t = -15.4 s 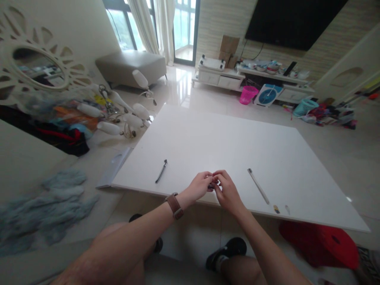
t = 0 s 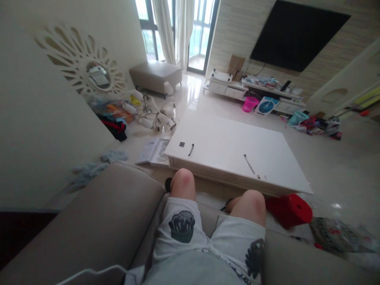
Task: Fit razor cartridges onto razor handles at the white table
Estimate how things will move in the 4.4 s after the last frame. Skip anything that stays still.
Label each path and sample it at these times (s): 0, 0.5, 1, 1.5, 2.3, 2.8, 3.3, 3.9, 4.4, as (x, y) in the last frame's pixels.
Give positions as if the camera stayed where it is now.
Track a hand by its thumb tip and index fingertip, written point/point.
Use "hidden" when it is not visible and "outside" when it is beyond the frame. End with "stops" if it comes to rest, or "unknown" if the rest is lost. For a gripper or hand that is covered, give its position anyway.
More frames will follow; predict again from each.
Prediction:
dark razor handle: (191, 150) (191, 150) (191, 150) (191, 150) (198, 149) (221, 154) stops

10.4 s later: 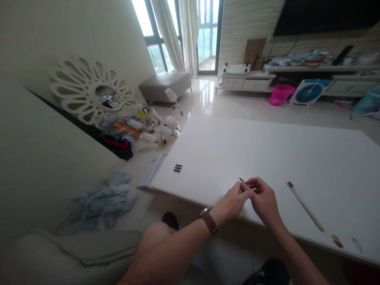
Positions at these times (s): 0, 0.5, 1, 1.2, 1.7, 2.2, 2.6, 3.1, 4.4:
dark razor handle: (242, 186) (242, 186) (242, 184) (236, 178) (235, 175) (235, 176) (235, 175) (215, 168) (187, 178)
right hand: (242, 182)/(246, 186) (241, 182)/(246, 187) (241, 182)/(247, 186) (238, 184)/(243, 184) (239, 184)/(242, 181) (239, 184)/(242, 179) (239, 185)/(242, 179) (242, 187)/(243, 181) (247, 190)/(245, 187)

